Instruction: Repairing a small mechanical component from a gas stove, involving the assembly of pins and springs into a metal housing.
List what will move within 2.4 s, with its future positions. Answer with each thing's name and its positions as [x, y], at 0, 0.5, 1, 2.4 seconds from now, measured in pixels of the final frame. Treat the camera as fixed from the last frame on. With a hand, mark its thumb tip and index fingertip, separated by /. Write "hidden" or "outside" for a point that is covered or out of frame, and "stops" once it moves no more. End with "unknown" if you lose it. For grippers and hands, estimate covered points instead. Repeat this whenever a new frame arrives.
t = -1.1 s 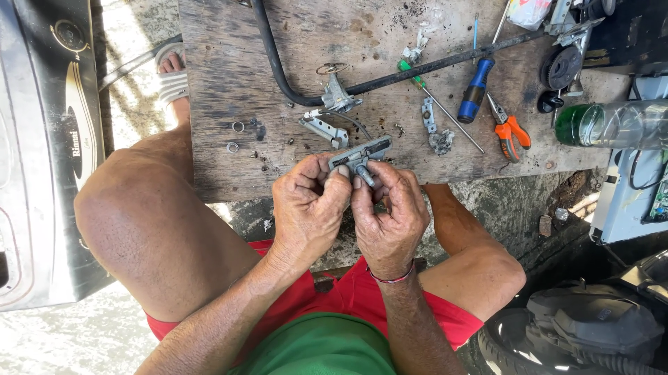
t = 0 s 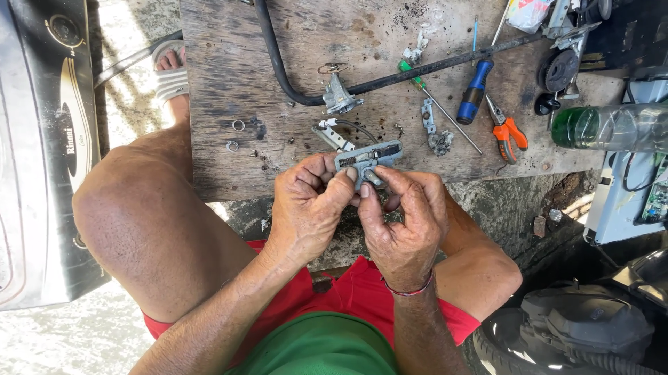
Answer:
gray metal valve housing: [367, 160] [369, 166] [355, 148] [395, 29]
left hand: [352, 169]/[352, 185] [354, 177]/[357, 163] [344, 162]/[345, 149] [372, 26]/[350, 51]
right hand: [371, 182]/[380, 166] [375, 180]/[379, 169] [423, 159]/[419, 150] [272, 177]/[271, 185]

